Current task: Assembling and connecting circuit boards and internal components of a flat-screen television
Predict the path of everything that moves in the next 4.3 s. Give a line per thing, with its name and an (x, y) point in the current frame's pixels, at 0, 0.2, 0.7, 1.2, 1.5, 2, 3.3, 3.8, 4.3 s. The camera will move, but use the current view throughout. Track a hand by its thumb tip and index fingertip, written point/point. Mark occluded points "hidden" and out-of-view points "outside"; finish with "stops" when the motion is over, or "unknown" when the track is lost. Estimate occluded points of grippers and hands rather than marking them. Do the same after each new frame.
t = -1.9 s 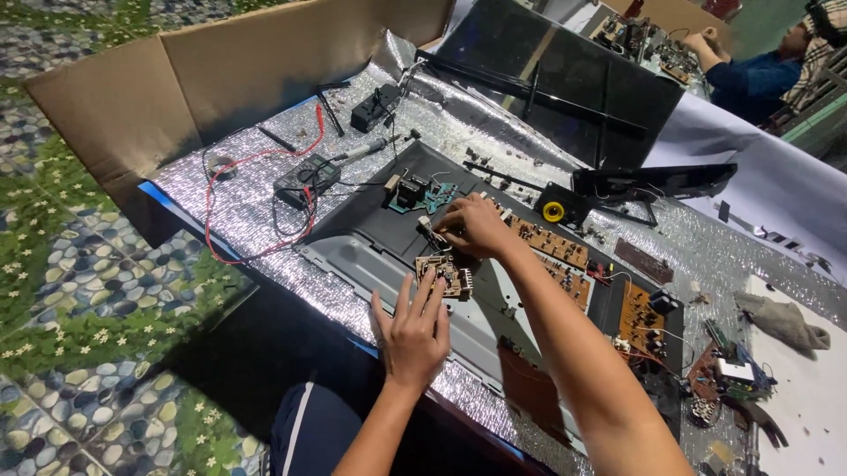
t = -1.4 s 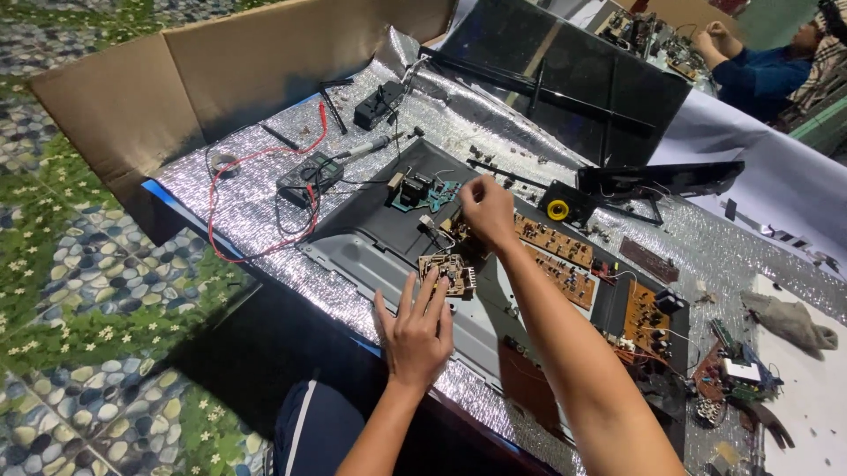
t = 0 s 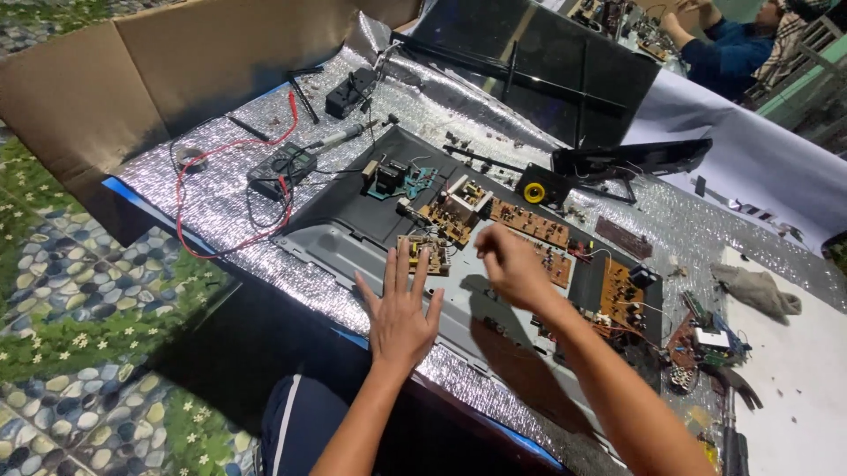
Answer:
left hand: (442, 289)/(430, 248) (444, 291)/(428, 248) (437, 289)/(418, 247) (437, 289)/(417, 256) (429, 290)/(417, 269) stops
right hand: (487, 256)/(478, 249) (456, 270)/(444, 245) (446, 279)/(452, 258) (460, 234)/(460, 222) (439, 233)/(436, 222) (442, 215)/(445, 217) (467, 234)/(469, 229) (486, 230)/(489, 227) (493, 224)/(486, 222)

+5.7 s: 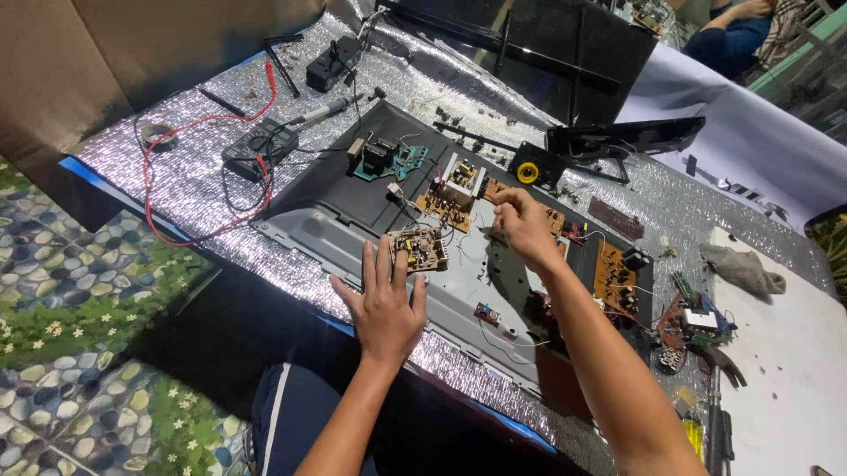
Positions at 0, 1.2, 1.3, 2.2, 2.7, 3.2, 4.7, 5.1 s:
thin white wire: (476, 219) (487, 231) (486, 239) (479, 263) (629, 285) (720, 383) hidden (772, 435)
left hand: (421, 278)/(409, 255) (421, 278)/(408, 253) (421, 278)/(407, 254) (416, 278)/(406, 247) (409, 280)/(406, 247) (407, 280)/(380, 245) (328, 406)/(302, 378) (335, 403)/(311, 381)
right hand: (506, 206)/(493, 201) (474, 232)/(476, 231) (472, 242)/(474, 242) (488, 255)/(495, 253) (665, 291)/(671, 290) (733, 384)/(739, 386) (757, 351)/(765, 347) (600, 302)/(604, 268)

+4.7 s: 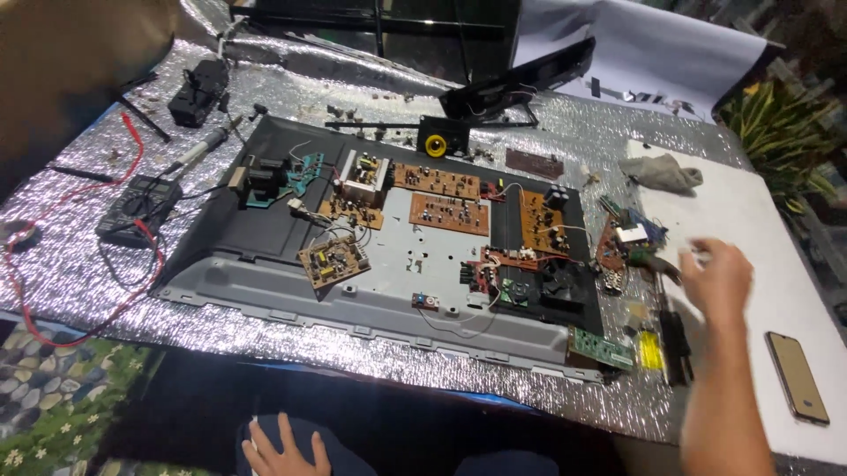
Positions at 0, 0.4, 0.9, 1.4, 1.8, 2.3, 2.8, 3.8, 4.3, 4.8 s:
small brown circuit board with yellow parts: (333, 262) (333, 262) (334, 257) (349, 261) (353, 256) (350, 255) (347, 256) (338, 263) stops
left hand: (316, 434)/(281, 417) (321, 429)/(291, 416) (274, 443)/(269, 424) (349, 314)/(337, 293) (382, 269)/(355, 242) (380, 268)/(355, 239) (379, 270)/(353, 243) (364, 196)/(369, 170) (364, 201)/(366, 179) (366, 194)/(369, 175)
right hand: (683, 249)/(690, 242) (524, 255)/(520, 221) (342, 277)/(348, 253) (374, 240)/(376, 226) (363, 232)/(366, 234) (358, 214)/(356, 213) (360, 206)/(360, 205) (371, 196)/(368, 201) stops

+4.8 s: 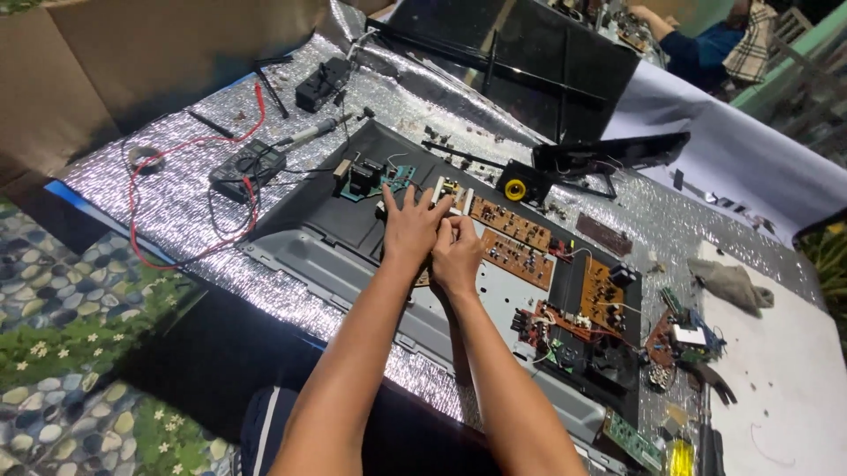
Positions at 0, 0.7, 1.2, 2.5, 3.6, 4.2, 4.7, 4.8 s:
small brown circuit board with yellow parts: (422, 276) (422, 276) (422, 276) (422, 276) (385, 252) stops
left hand: (442, 216)/(450, 200) (443, 220)/(446, 203) (438, 219)/(436, 210) (374, 206)/(361, 180) (409, 279)/(393, 253) (413, 283)/(396, 258) (409, 298)/(395, 264) (403, 307)/(389, 270)
right hand: (446, 222)/(443, 227) (445, 225)/(439, 232) (441, 226)/(437, 233) (440, 218)/(439, 222) (423, 250)/(419, 244) (443, 212)/(436, 208) (468, 220)/(467, 214) (462, 228)/(469, 208)

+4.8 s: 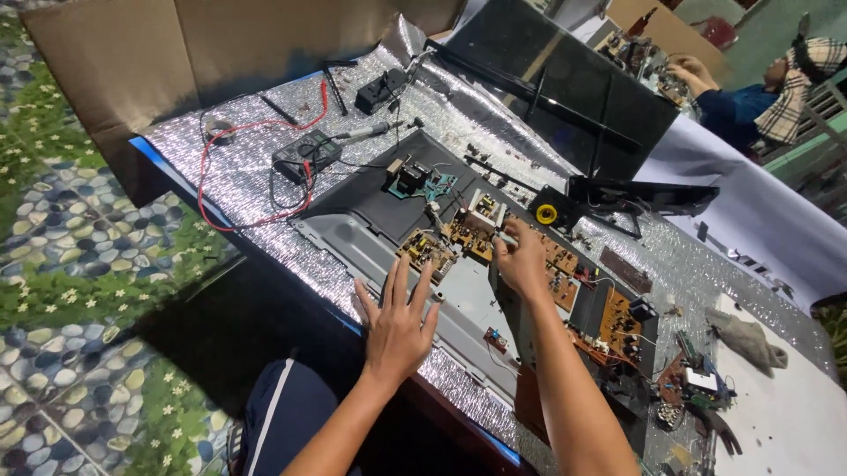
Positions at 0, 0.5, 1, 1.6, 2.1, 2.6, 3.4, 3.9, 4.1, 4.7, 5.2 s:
small brown circuit board with yellow parts: (427, 254) (427, 254) (427, 254) (427, 254) (418, 257) (481, 234) outside (756, 464) (729, 475) stops
left hand: (437, 302)/(431, 264) (328, 346)/(328, 324) (289, 400)/(279, 382) (326, 405)/(317, 381) stops
right hand: (496, 241)/(505, 224) (496, 232)/(487, 211) (485, 227)/(491, 222) (474, 237)/(490, 207) (414, 278)/(426, 244) (510, 245)/(501, 234) outside (705, 375)/(706, 357) (565, 290)/(570, 263) (486, 231)/(483, 213) (489, 232)/(490, 204)

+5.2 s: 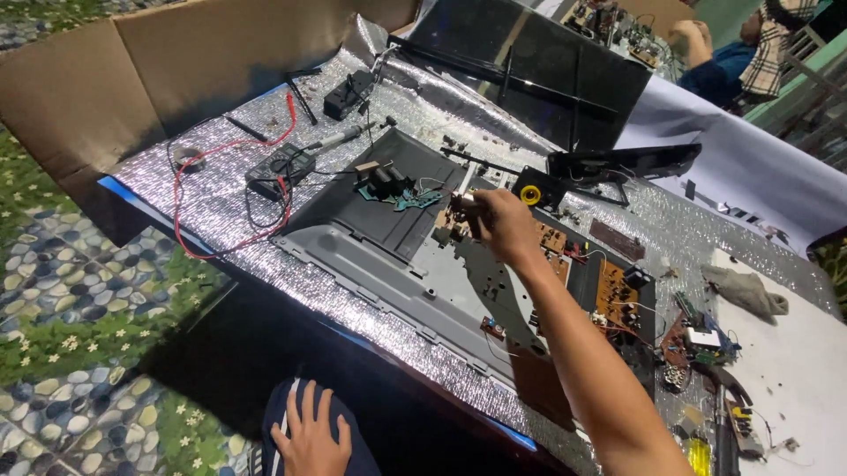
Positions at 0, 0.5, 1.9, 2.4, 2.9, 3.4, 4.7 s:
brown circuit board with silver heatsinks: (459, 216) (433, 253) (435, 242) (427, 235) (431, 239) (434, 233) (433, 222)
right hand: (477, 225)/(473, 197) (444, 243)/(443, 233) (445, 231)/(448, 225) (432, 255)/(435, 221) (423, 256)/(421, 219) (424, 238)/(416, 229) (443, 244)/(447, 215)

